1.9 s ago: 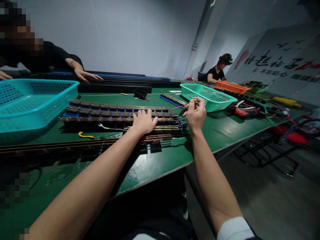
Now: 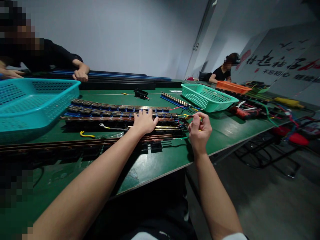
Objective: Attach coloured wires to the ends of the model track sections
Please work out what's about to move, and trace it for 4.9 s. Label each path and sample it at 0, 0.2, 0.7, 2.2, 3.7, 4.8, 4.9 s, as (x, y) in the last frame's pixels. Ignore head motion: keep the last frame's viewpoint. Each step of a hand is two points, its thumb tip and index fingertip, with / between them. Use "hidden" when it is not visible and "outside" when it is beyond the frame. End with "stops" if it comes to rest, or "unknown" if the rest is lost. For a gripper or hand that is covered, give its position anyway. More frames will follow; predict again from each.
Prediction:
yellow and black handled pliers: (194, 121) (196, 121) (206, 126) (199, 131) (191, 150) (192, 149) (193, 149)
right hand: (194, 117)/(192, 118) (204, 113)/(200, 116) (220, 125)/(216, 121) (218, 129)/(211, 130) (198, 155)/(200, 152) (204, 154)/(204, 152) (204, 158)/(208, 150)

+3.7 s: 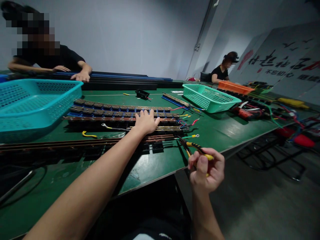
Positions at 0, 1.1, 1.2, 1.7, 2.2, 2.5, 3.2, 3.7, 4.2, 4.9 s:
yellow and black handled pliers: (193, 151) (195, 150) (195, 150) (201, 112) (194, 114) (195, 115) (178, 128) (190, 120) (197, 116) (185, 102)
right hand: (200, 156)/(203, 153) (207, 155)/(206, 153) (206, 159)/(211, 151) (203, 109)/(208, 100) (195, 110)/(196, 106) (198, 110)/(198, 107) (169, 128)/(168, 128) (188, 114)/(187, 115) (201, 110)/(201, 109) (186, 97)/(188, 93)

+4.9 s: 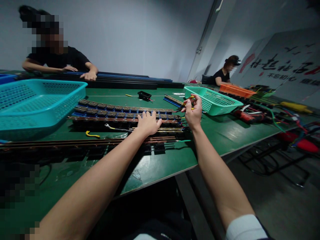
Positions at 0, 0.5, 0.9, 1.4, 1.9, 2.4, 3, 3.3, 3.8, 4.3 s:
yellow and black handled pliers: (187, 104) (183, 107) (179, 112) (185, 107) (193, 103) (198, 106) (184, 111) (182, 115) (190, 110) (193, 113)
right hand: (188, 100)/(190, 95) (178, 104)/(180, 105) (170, 112)/(171, 112) (181, 102)/(182, 105) (191, 102)/(197, 95) (199, 101)/(201, 97) (178, 110)/(178, 109) (174, 114)/(173, 114) (190, 103)/(189, 105) (192, 107)/(190, 104)

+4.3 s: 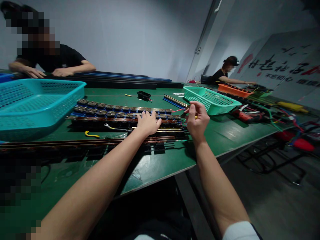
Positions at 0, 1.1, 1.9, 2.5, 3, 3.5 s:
yellow and black handled pliers: (193, 113) (193, 118) (183, 128) (190, 126) (202, 120) (203, 128)
right hand: (192, 107)/(190, 104) (190, 115)/(195, 109) (177, 126)/(173, 124) (186, 121)/(185, 121) (210, 118)/(209, 115) (214, 127)/(212, 123)

